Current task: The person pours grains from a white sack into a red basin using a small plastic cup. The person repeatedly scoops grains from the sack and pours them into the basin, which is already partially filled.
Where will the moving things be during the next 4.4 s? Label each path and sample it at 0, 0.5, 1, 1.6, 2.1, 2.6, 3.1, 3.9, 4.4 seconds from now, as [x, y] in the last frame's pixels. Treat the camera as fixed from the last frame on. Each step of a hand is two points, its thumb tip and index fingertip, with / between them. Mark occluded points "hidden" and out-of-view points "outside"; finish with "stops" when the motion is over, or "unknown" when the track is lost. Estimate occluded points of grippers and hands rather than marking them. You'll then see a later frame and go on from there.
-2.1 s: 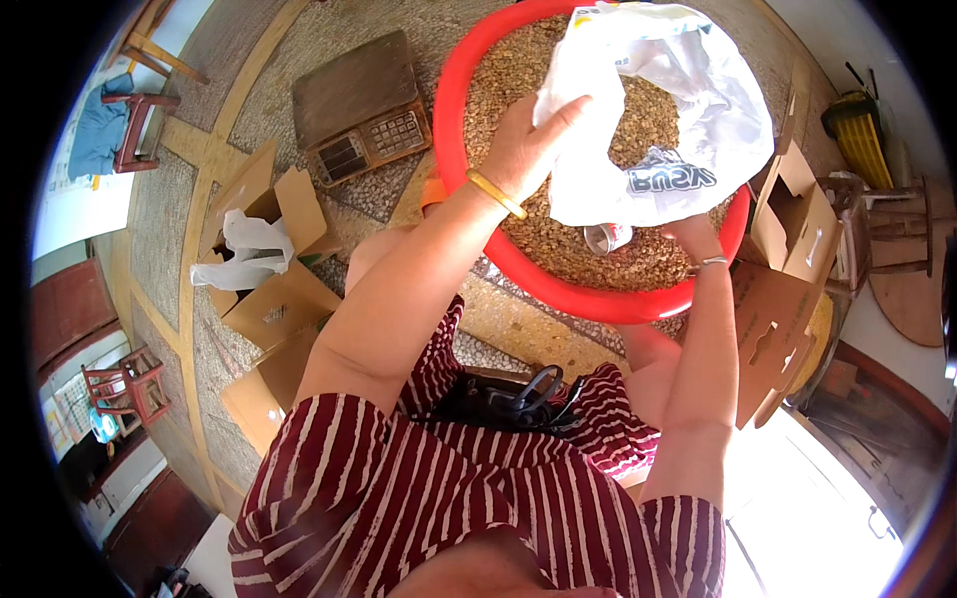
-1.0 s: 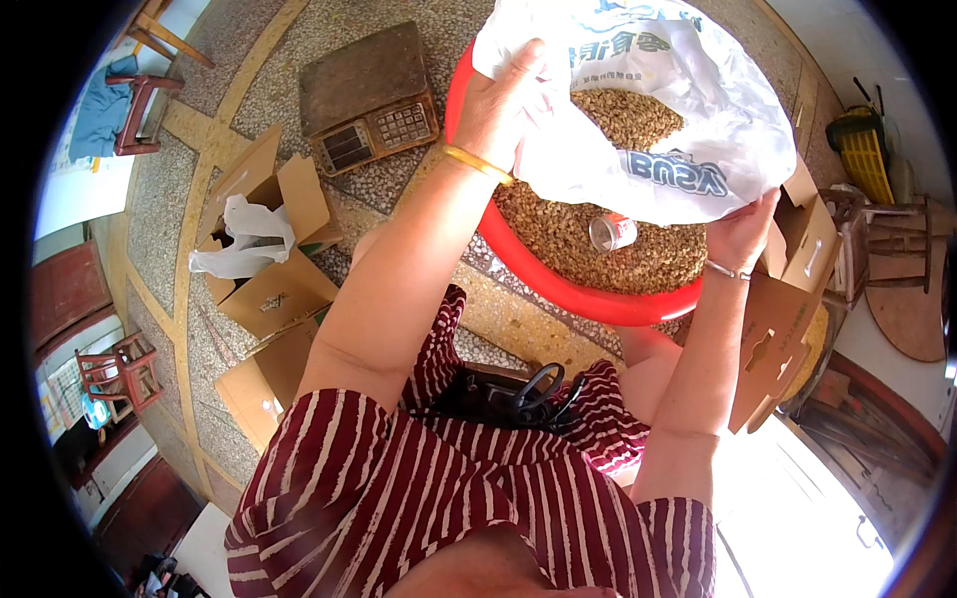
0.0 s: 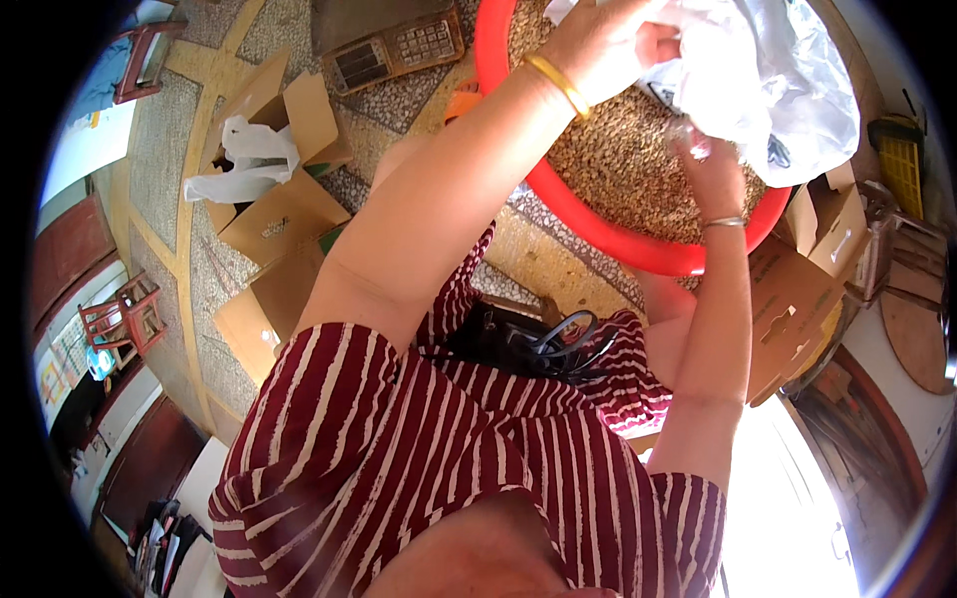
white plastic bag with blue lettering: [748, 78] [751, 71] [753, 76] [746, 76] [719, 55] [733, 79] [730, 76] [725, 73] [728, 62]
small clear plastic cup with red label: [688, 141] [729, 129] [652, 143] hidden hidden [675, 150] [705, 156] [692, 170] [733, 183]
left hand: [654, 15]/outside outside outside outside outside outside outside outside [665, 42]/[669, 24]
right hand: [674, 140]/[701, 132] [717, 115]/[747, 97] [652, 161]/[663, 120] [753, 142]/[767, 128] [731, 149]/[735, 137] [675, 173]/[701, 141] [691, 168]/[722, 153] [701, 166]/[705, 176] [784, 192]/[731, 161]

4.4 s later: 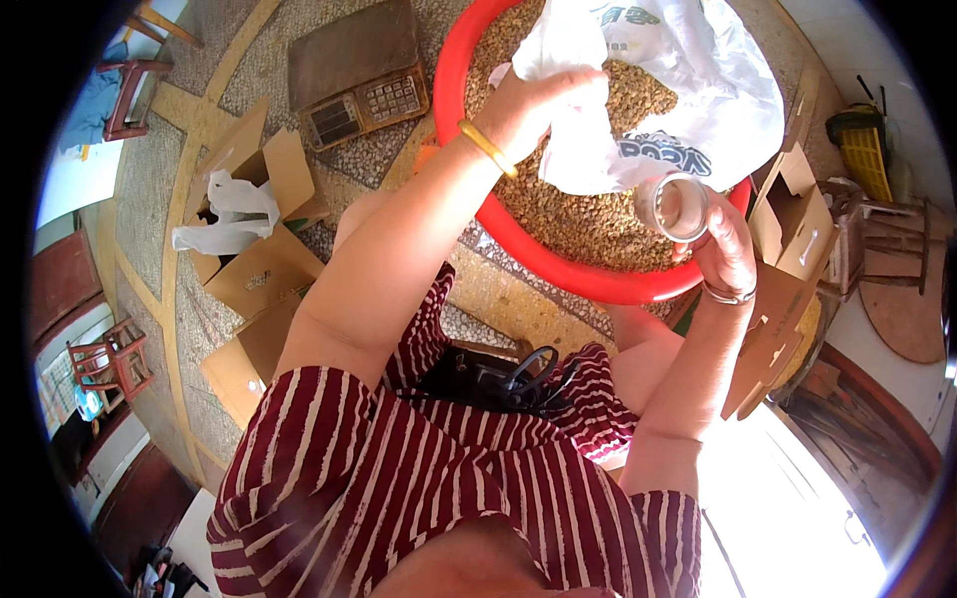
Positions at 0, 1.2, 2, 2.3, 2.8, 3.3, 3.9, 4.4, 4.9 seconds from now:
white plastic bag with blue lettering: [655, 94] [646, 90] [655, 101] [653, 101] [653, 102] [646, 95] [652, 106] [647, 108] [625, 97]
small clear plastic cup with red label: [673, 206] [635, 215] [639, 207] [644, 221] [696, 130] [715, 116] [649, 207] [647, 192] [648, 222]
left hand: [594, 87]/[599, 68] [565, 44]/[570, 38] [565, 44]/[577, 37] [571, 51]/[580, 50] [587, 75]/[605, 71] [598, 73]/[599, 72] [564, 40]/[571, 34] [551, 51]/[570, 45] [515, 76]/[520, 76]
right hand: [722, 205]/[673, 186] [668, 221]/[644, 175] [649, 201]/[650, 205] [671, 211]/[654, 209] [682, 154]/[723, 124] [692, 144]/[743, 119] [649, 214]/[668, 197] [633, 190]/[651, 183] [667, 211]/[658, 218]

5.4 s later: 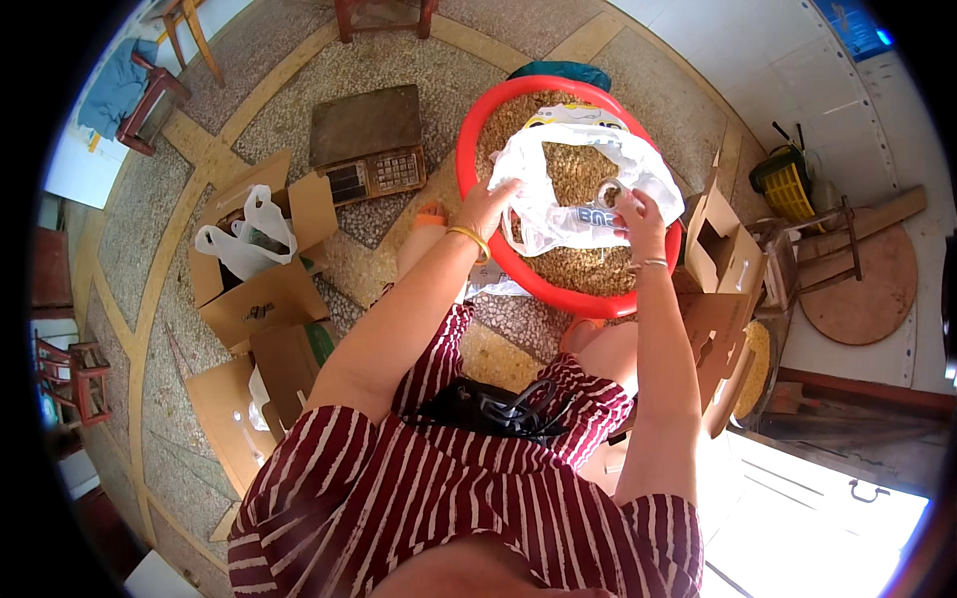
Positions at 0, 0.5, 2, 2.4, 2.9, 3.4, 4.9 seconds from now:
small clear plastic cup with red label: [616, 196] [617, 167] [596, 245] [606, 268] [622, 268] [630, 205] [590, 249]
left hand: [517, 184]/[516, 180] [511, 179]/[514, 178] [523, 204]/[523, 192] [523, 196]/[527, 198] [528, 195]/[531, 204] [534, 203]/[537, 212] [514, 197]/[519, 200]
right hand: [619, 201]/[630, 189] [608, 189]/[636, 157] [586, 242]/[604, 239] [611, 247]/[605, 255] [637, 267]/[628, 271] [621, 215]/[656, 197] [586, 246]/[602, 243]

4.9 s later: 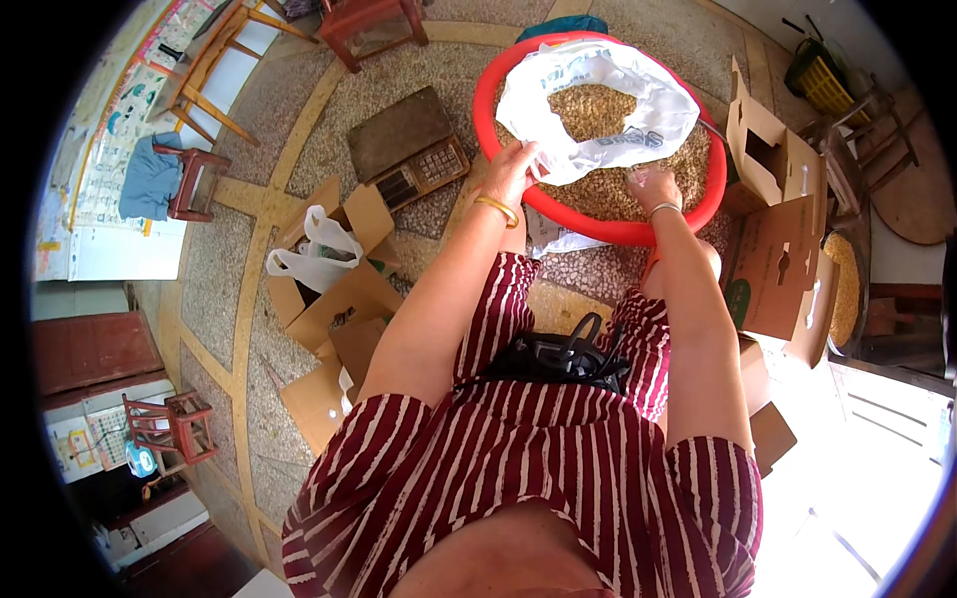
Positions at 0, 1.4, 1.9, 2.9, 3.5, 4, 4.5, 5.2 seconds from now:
small clear plastic cup with red label: [639, 181] [669, 138] [644, 133] [645, 182] [622, 186] [644, 185] [669, 150] [631, 129]
left hand: [534, 142]/[542, 145] [553, 164]/[562, 167] [563, 177]/[574, 180] [542, 144]/[550, 144] [544, 143]/[551, 146] [547, 145]/[557, 144] [561, 166]/[569, 173] [564, 174]/[574, 176]
right hand: [632, 178]/[649, 173] [688, 149]/[677, 144] [639, 148]/[668, 125] [659, 179]/[658, 172] [617, 185]/[632, 175] [651, 176]/[651, 184] [678, 156]/[688, 149] [629, 148]/[648, 116]

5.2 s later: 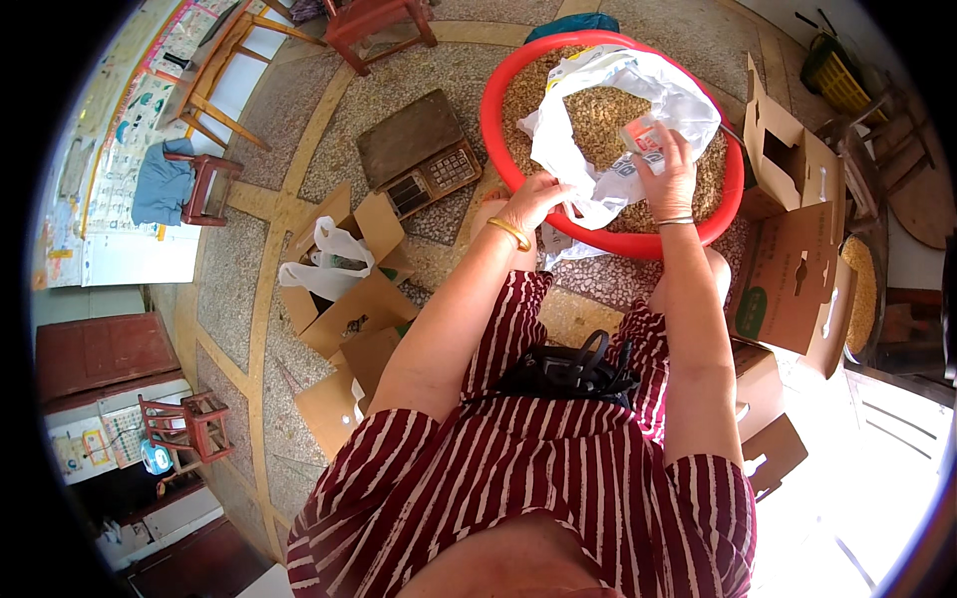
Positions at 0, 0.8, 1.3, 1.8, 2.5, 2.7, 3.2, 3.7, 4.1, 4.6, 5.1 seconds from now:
small clear plastic cup with red label: [643, 136] [650, 181] [651, 186] [674, 182] [636, 136] [635, 133] [686, 166] [633, 188] [641, 192] [682, 173] [636, 140]
left hand: [573, 186]/[584, 187] [551, 157]/[561, 162] [551, 157]/[558, 161] [550, 156]/[558, 160] [565, 170]/[577, 177] [565, 170]/[576, 177] [563, 160]/[572, 163] [549, 156]/[558, 155] [551, 158]/[560, 158] [559, 167]/[569, 165] [566, 184]/[578, 183]
right hand: [642, 157]/[660, 123] [644, 178]/[663, 171] [637, 183]/[646, 185] [689, 177]/[682, 180] [634, 156]/[644, 118] [633, 152]/[644, 116] [691, 166]/[698, 165] [629, 188]/[643, 184] [639, 181]/[643, 188] [697, 174]/[692, 171] [633, 161]/[643, 128]

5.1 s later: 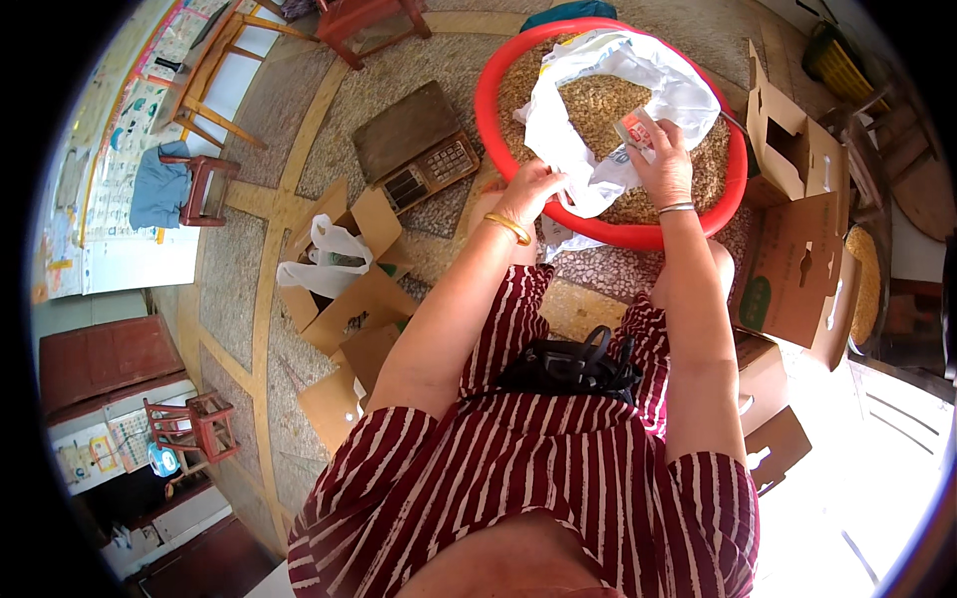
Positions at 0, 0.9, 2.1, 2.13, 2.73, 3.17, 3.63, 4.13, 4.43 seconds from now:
small clear plastic cup with red label: [637, 129] [682, 160] [656, 186] [659, 184] [652, 134] [634, 123] [689, 135] [651, 188] [640, 180]
left hand: [565, 174]/[577, 174] [554, 145]/[568, 147] [554, 145]/[564, 146] [555, 146]/[564, 146] [573, 167]/[579, 171] [568, 170]/[575, 175] [563, 159]/[576, 162] [554, 145]/[563, 147] [551, 147]/[560, 148]
right hand: [634, 150]/[644, 116] [693, 162]/[692, 161] [662, 174]/[663, 183] [668, 174]/[667, 182] [654, 142]/[668, 125] [632, 144]/[640, 113] [703, 145]/[707, 140] [654, 178]/[665, 171] [632, 177]/[649, 174]

